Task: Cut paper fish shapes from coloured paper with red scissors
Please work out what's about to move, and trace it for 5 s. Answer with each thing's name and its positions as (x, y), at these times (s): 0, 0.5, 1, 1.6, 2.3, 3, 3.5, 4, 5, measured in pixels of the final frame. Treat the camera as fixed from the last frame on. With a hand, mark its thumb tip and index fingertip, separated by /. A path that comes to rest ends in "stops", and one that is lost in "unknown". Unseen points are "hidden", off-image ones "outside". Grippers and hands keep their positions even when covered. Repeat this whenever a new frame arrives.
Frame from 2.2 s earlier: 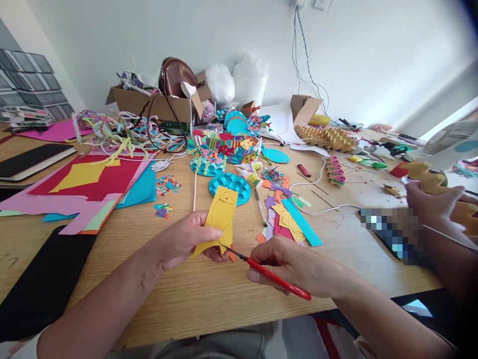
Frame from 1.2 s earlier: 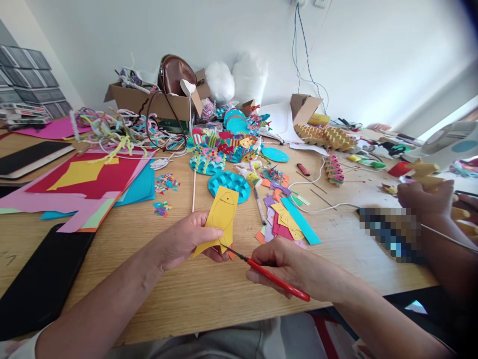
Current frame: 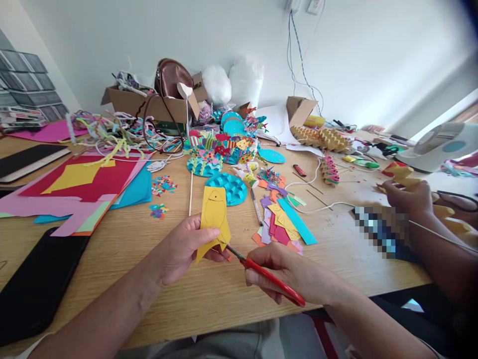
yellow paper with fish outline: (214, 220) (215, 222) (215, 223) (215, 225) (216, 226) (216, 227) (213, 227) (203, 223) (202, 223)
red scissors: (260, 271) (258, 270) (258, 271) (259, 272) (258, 274) (259, 274) (259, 273) (258, 271) (249, 268)
left hand: (227, 232)/(227, 234) (229, 232)/(229, 235) (229, 233)/(229, 236) (226, 232)/(227, 237) (226, 234)/(227, 238) (227, 235)/(228, 240) (221, 238)/(224, 240) (212, 230)/(214, 232) (216, 231)/(216, 231)
right hand: (239, 280)/(260, 289) (237, 277)/(257, 288) (238, 278)/(256, 289) (238, 280)/(257, 292) (237, 280)/(260, 289) (239, 278)/(262, 290) (237, 276)/(259, 288) (240, 270)/(254, 290) (232, 259)/(237, 283)

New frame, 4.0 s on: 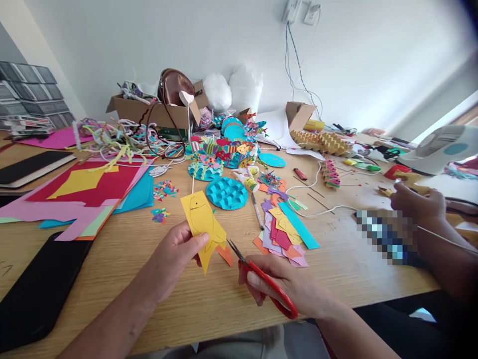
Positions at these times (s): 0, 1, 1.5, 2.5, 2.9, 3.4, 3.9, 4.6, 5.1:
yellow paper with fish outline: (204, 227) (203, 227) (204, 229) (209, 233) (207, 234) (208, 236) (208, 237) stops
red scissors: (259, 276) (250, 273) (251, 274) (253, 280) (252, 283) stops
left hand: (213, 235)/(215, 236) (217, 235)/(217, 235) (218, 239)/(219, 241) (220, 243)/(220, 249) (222, 246)/(224, 248) (225, 249)/(225, 252) stops
right hand: (241, 274)/(256, 295) (232, 263)/(238, 288) (232, 265)/(244, 289) (232, 283)/(253, 296) (232, 282)/(248, 299) (235, 278)/(250, 300) (236, 280)/(247, 301) (235, 287)/(255, 304) (233, 292)/(259, 301)

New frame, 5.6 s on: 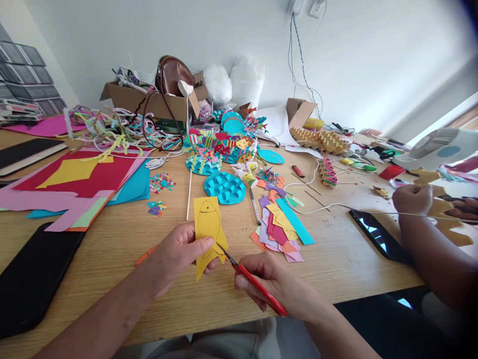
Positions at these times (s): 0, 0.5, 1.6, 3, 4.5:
yellow paper with fish outline: (208, 232) (209, 232) (205, 233) (205, 235) (211, 242)
red scissors: (248, 277) (248, 276) (245, 283) stops
left hand: (219, 239)/(221, 247) (220, 241)/(221, 246) (217, 235)/(215, 236) (222, 235)/(216, 249) (228, 245)/(221, 258)
right hand: (229, 285)/(252, 294) (231, 280)/(253, 293) (229, 275)/(233, 304) (227, 278)/(230, 307) (228, 273)/(219, 301)

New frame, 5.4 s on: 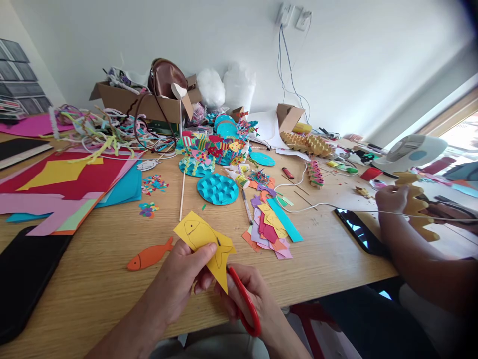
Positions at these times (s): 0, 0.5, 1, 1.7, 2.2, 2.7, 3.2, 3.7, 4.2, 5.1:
yellow paper with fish outline: (206, 243) (206, 245) (208, 247) (208, 250) (210, 257) (210, 259) (210, 261) (210, 260) (210, 265) (213, 268)
right hand: (219, 268)/(222, 302) (221, 272)/(222, 302) (216, 272)/(225, 304) (218, 273)/(216, 305) (219, 275)/(211, 302) (219, 277)/(209, 303) (217, 279)/(225, 312) (220, 279)/(227, 314) (218, 280)/(229, 311) (219, 277)/(225, 310)

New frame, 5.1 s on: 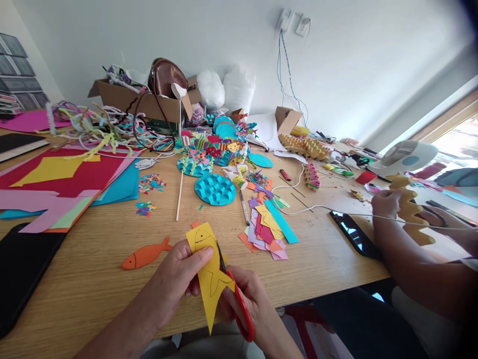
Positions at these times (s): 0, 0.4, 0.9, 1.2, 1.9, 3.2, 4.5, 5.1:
yellow paper with fish outline: (208, 267) (207, 268) (205, 270) (204, 272) (202, 278) (201, 284) (201, 283) (200, 290)
red scissors: (234, 286) (234, 286) (233, 288) (232, 289) (232, 292) (235, 293) (234, 294) (234, 298)
left hand: (218, 248)/(210, 256) (218, 250)/(210, 257) (216, 249)/(209, 258) (215, 246)/(208, 258) (216, 251)/(207, 264) (218, 256)/(210, 268) (216, 253)/(209, 264) (218, 259)/(213, 269)
right hand: (214, 276)/(219, 309) (215, 276)/(223, 307) (216, 278)/(225, 310) (215, 280)/(227, 310) (213, 283)/(227, 307) (218, 283)/(229, 313) stops

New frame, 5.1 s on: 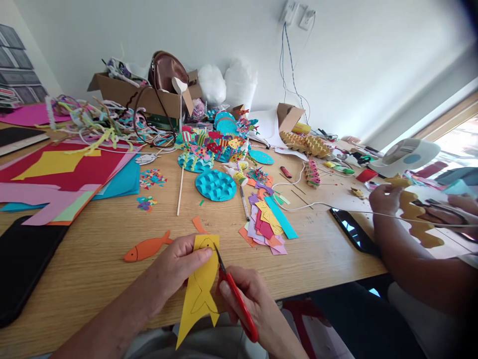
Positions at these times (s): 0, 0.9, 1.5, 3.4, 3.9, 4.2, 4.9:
yellow paper with fish outline: (201, 281) (197, 285) (195, 284) hidden (186, 268) (194, 222) (174, 213)
red scissors: (234, 289) (233, 289) (232, 288) (247, 261) (227, 227) (245, 208) (229, 216)
right hand: (217, 277)/(229, 306) (217, 280)/(228, 307) (215, 278)/(229, 305) (229, 250)/(232, 268) (211, 242)/(216, 233) (227, 216)/(230, 210) (210, 219)/(215, 216)

